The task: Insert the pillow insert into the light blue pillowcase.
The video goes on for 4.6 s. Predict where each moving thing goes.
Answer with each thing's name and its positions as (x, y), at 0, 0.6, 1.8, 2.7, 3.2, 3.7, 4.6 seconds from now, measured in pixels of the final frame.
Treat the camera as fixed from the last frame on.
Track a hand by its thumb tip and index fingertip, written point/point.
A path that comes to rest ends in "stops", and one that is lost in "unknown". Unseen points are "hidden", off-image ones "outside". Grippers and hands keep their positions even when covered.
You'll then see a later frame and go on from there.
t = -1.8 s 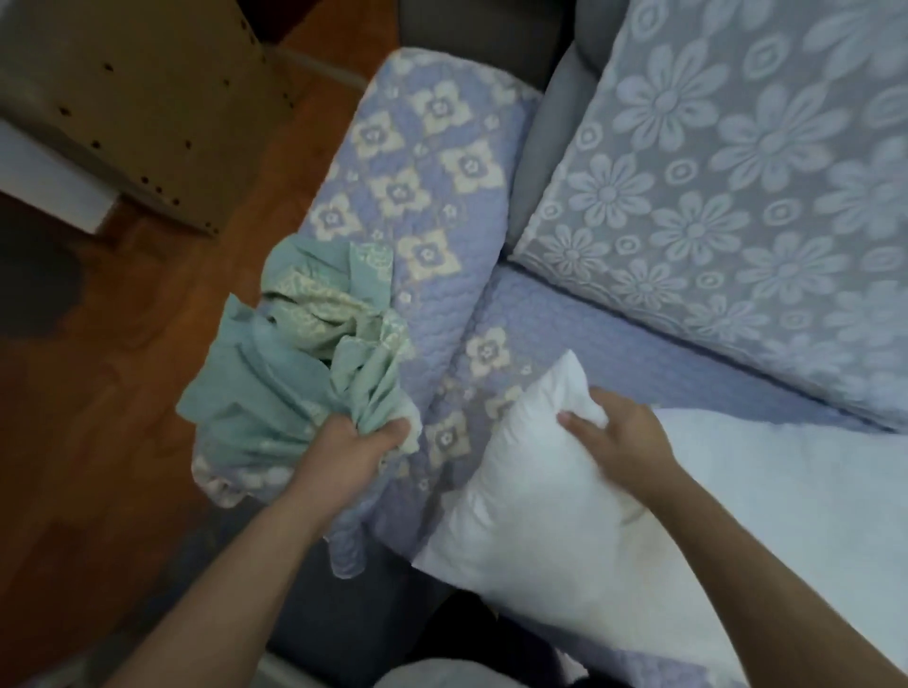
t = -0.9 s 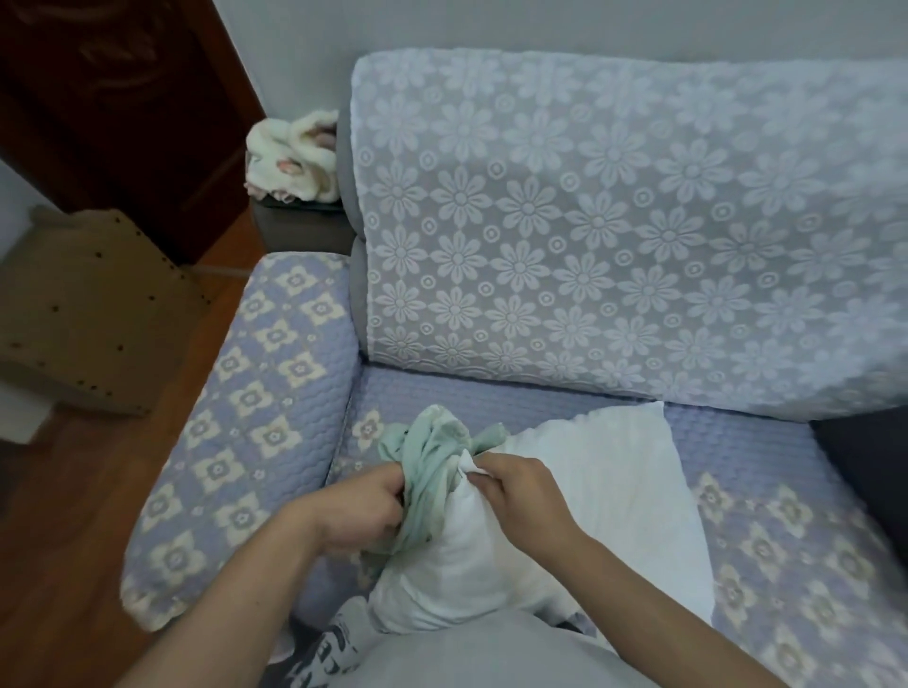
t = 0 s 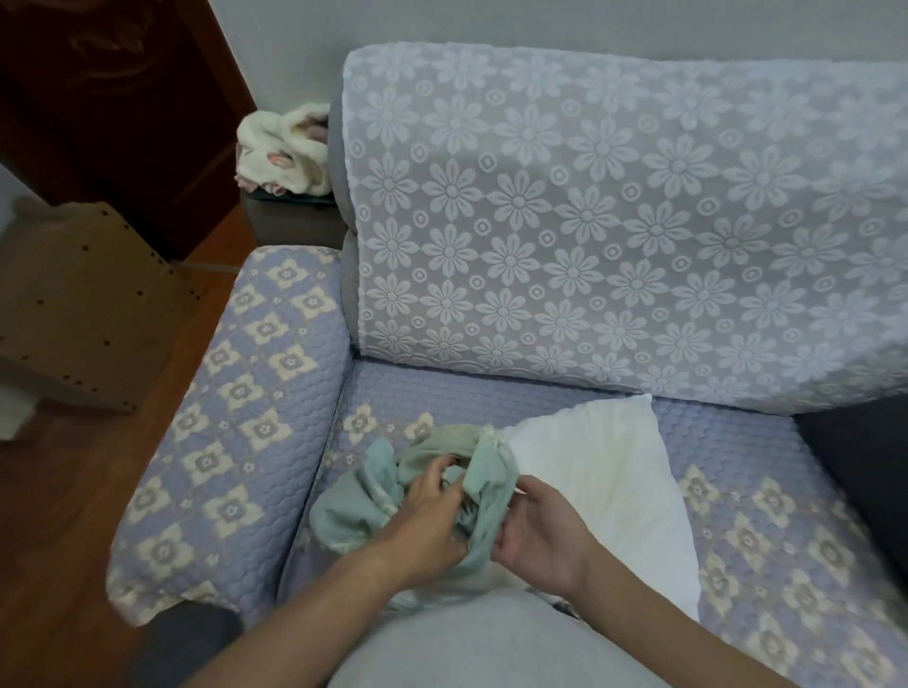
light blue-green patterned pillowcase: (433, 475) (428, 506) (450, 500) (448, 406) (492, 438) (519, 480) (565, 462)
white pillow insert: (589, 489) (583, 493) (564, 539) (462, 508) (450, 524) (412, 543) (457, 522)
left hand: (473, 538)/(480, 466) (458, 543)/(441, 507) (431, 560)/(443, 522) (335, 353)/(340, 354) (433, 334)/(443, 321) (522, 391)/(524, 378) (458, 448)/(475, 432)
right hand: (495, 480)/(461, 490) (492, 469)/(455, 490) (494, 434)/(471, 448) (629, 424)/(613, 431) (623, 539)/(618, 543) (503, 429)/(483, 369) (603, 445)/(570, 401)

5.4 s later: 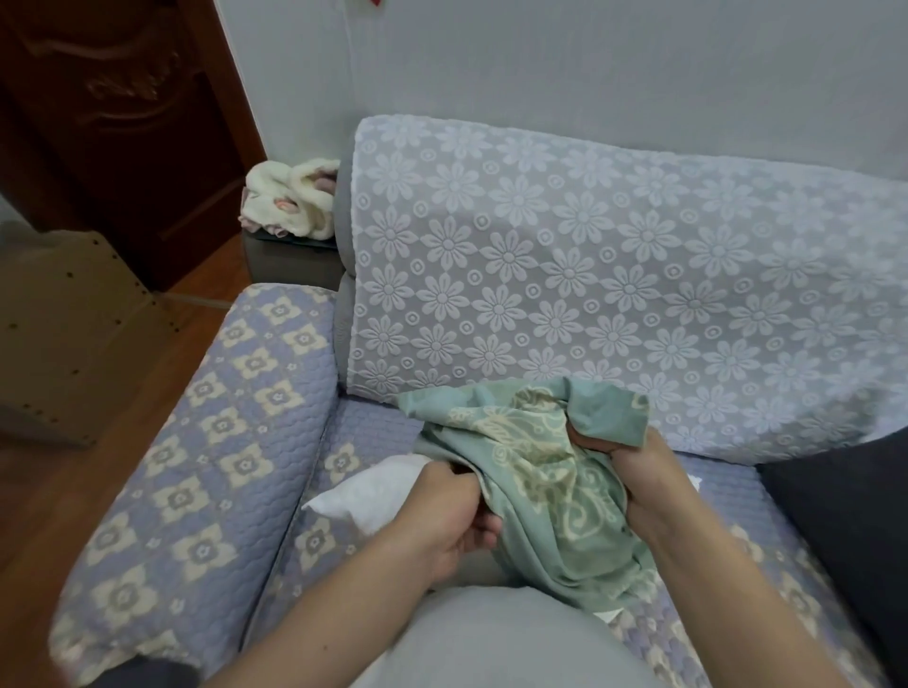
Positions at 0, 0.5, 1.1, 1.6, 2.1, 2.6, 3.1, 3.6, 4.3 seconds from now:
light blue-green patterned pillowcase: (546, 482) (550, 480) (532, 419) (543, 397) (507, 405) (404, 498) (418, 495) (432, 501) (415, 506)
white pillow insert: (426, 518) (475, 541) (545, 535) (586, 530) (622, 540) (528, 486) (535, 484) (552, 497) (526, 488)
left hand: (484, 489)/(509, 486) (486, 444)/(507, 437) (351, 385)/(380, 382) (395, 511)/(416, 499) (529, 583)/(526, 595) (329, 635)/(339, 640) (339, 502)/(346, 504) (340, 659)/(346, 668) (304, 566)/(286, 587)
right hand: (565, 429)/(556, 408) (561, 422)/(563, 402) (671, 383)/(676, 393) (669, 217)/(666, 220) (513, 202)/(530, 211) (475, 523)/(486, 521) (500, 549)/(493, 562) (496, 508)/(487, 517) (503, 537)/(493, 540)

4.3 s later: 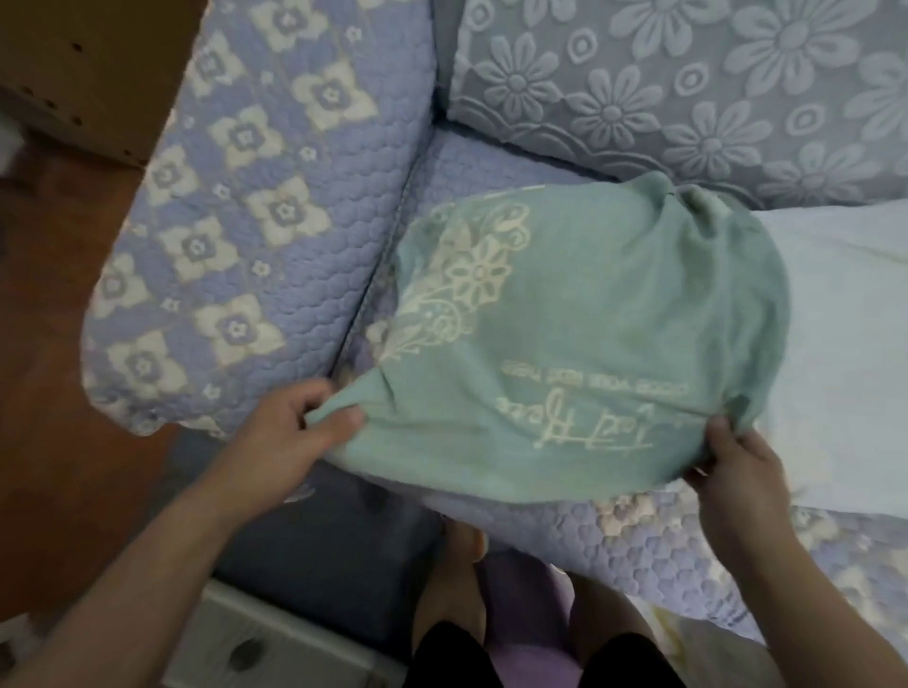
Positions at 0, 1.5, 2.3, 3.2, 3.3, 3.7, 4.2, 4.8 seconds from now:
light blue-green patterned pillowcase: (567, 338) (534, 357) (575, 352) (603, 366) (601, 366) (563, 382) (583, 386) (549, 391)
white pillow insert: (823, 355) (794, 367) (816, 400) (866, 377) (860, 379) (879, 393) (863, 399) (815, 401)
left hand: (372, 409)/(344, 428) (543, 379)/(487, 344) (521, 251)/(487, 250) (443, 422)/(437, 411) (445, 410)/(461, 421) (343, 428)/(342, 452) (471, 446)/(472, 458) (465, 462)/(457, 469)
right hand: (710, 415)/(689, 415) (639, 428)/(591, 446) (704, 510)/(710, 520) (807, 374)/(779, 395) (806, 375)/(777, 394) (789, 385)/(765, 409) (773, 389)/(749, 415) (603, 468)/(595, 465)

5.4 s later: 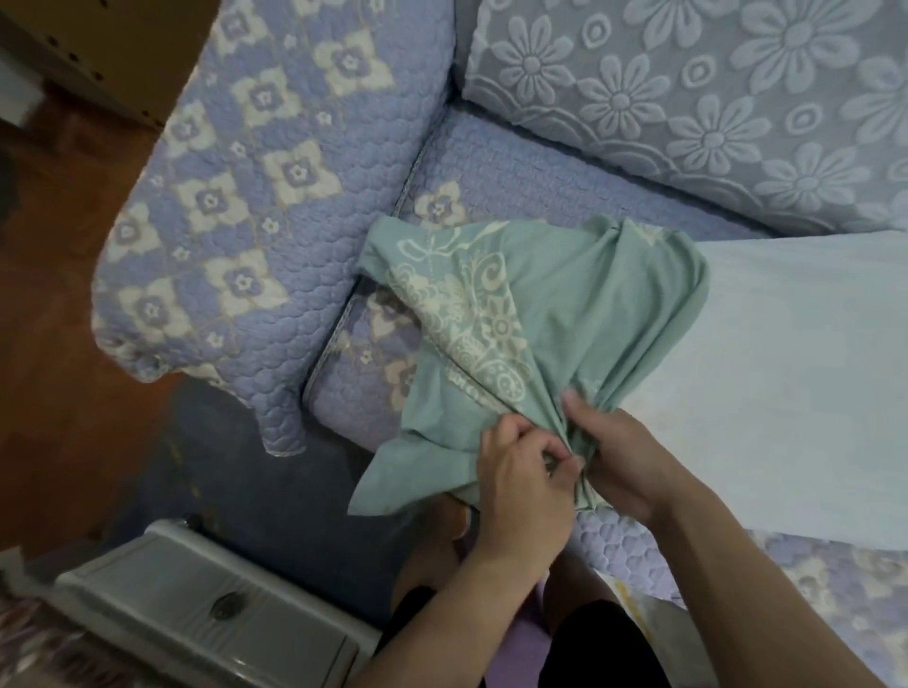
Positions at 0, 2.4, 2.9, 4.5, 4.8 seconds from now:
light blue-green patterned pillowcase: (525, 348) (577, 351) (626, 367) outside (628, 387)
white pillow insert: (766, 383) (806, 422) (902, 390) outside outside
left hand: (580, 457)/(571, 463) (427, 365)/(417, 353) (592, 251)/(566, 281) (758, 421)/(885, 453) (403, 437)/(420, 392)
right hand: (563, 393)/(529, 394) (762, 260)/(767, 276) (836, 370)/(821, 413) outside (851, 588)/(854, 598)

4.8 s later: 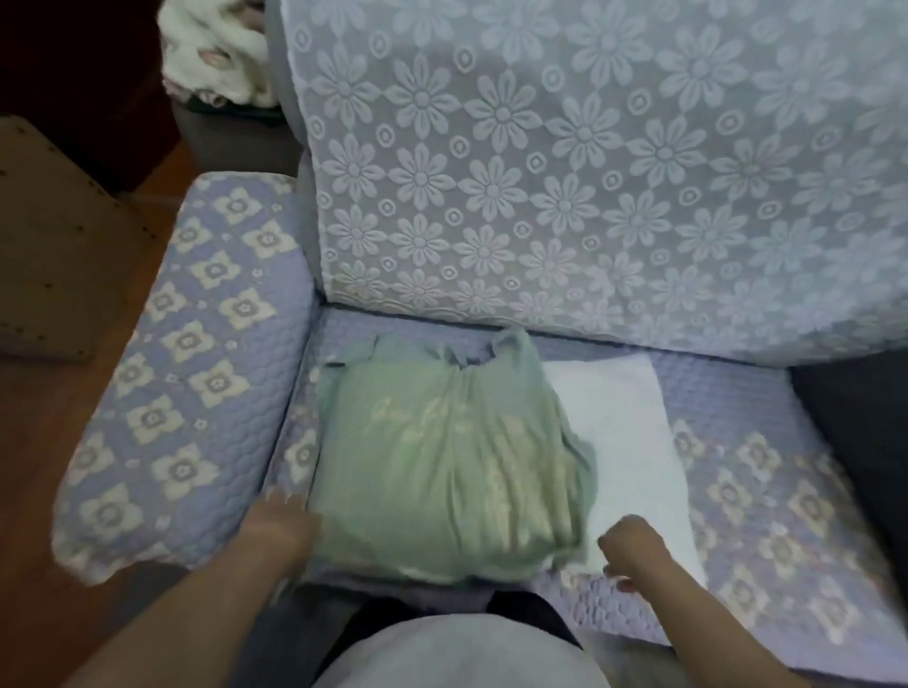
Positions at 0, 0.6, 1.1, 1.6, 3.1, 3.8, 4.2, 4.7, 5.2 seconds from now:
light blue-green patterned pillowcase: (451, 461) (460, 462) (495, 459) (509, 452) (442, 442) (465, 437) (486, 426) stops
white pillow insert: (624, 454) (624, 447) (653, 517) (669, 503) (609, 439) (636, 431) (643, 438) (645, 464) (651, 483)
left hand: (306, 540)/(318, 507) (432, 443)/(422, 414) (428, 428)/(415, 401) (455, 421)/(442, 395) (455, 429)/(444, 398) (473, 372)/(461, 363) (485, 354)/(464, 366) (521, 412)/(510, 386) (522, 418)/(515, 384)
right hand: (604, 544)/(608, 550) (568, 391)/(569, 406) (603, 388)/(643, 368) (621, 353)/(632, 354) (546, 409)/(559, 417) (583, 345)/(592, 360) (630, 344)/(623, 362) (648, 396)/(636, 411) (612, 505)/(606, 516)

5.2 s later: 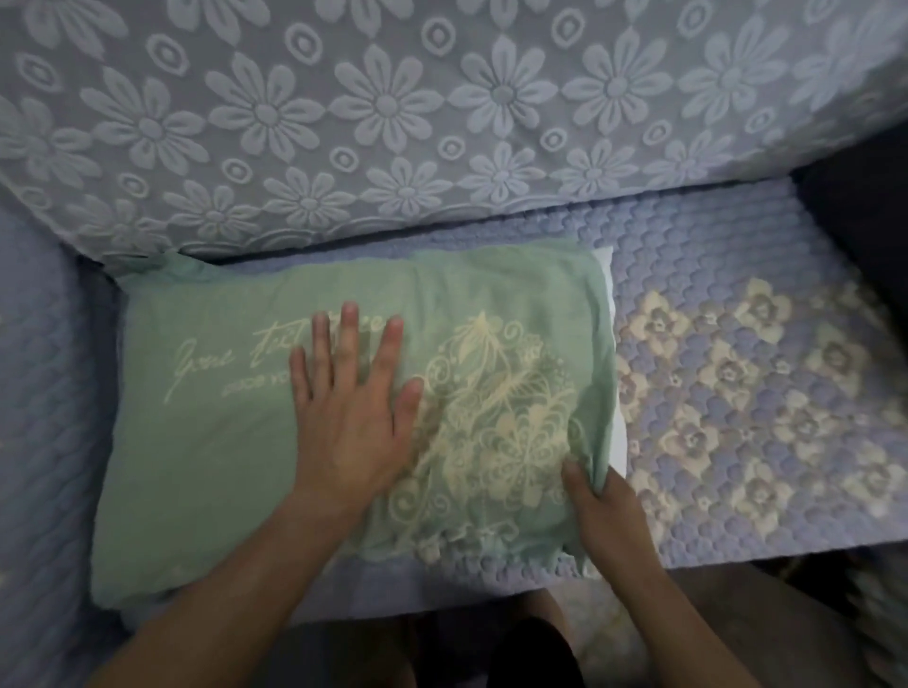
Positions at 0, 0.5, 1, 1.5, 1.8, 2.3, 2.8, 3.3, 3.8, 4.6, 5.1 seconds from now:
light blue-green patterned pillowcase: (362, 411) (370, 411) (374, 418) (356, 426) (370, 422) (126, 643) hidden hidden hidden hidden hidden
white pillow insert: (617, 426) (592, 321) (584, 282) (553, 279) (570, 260) outside hidden hidden hidden outside hidden
left hand: (400, 384)/(381, 331) (371, 393)/(353, 342) (298, 461)/(269, 420) (290, 470)/(254, 430) (291, 469)/(259, 423) outside/(377, 542) unknown
right hand: (569, 466)/(564, 479) (574, 476)/(586, 494) (634, 474)/(664, 442) (523, 361)/(541, 327) (540, 324)/(603, 332) (510, 341)/(510, 363) unknown

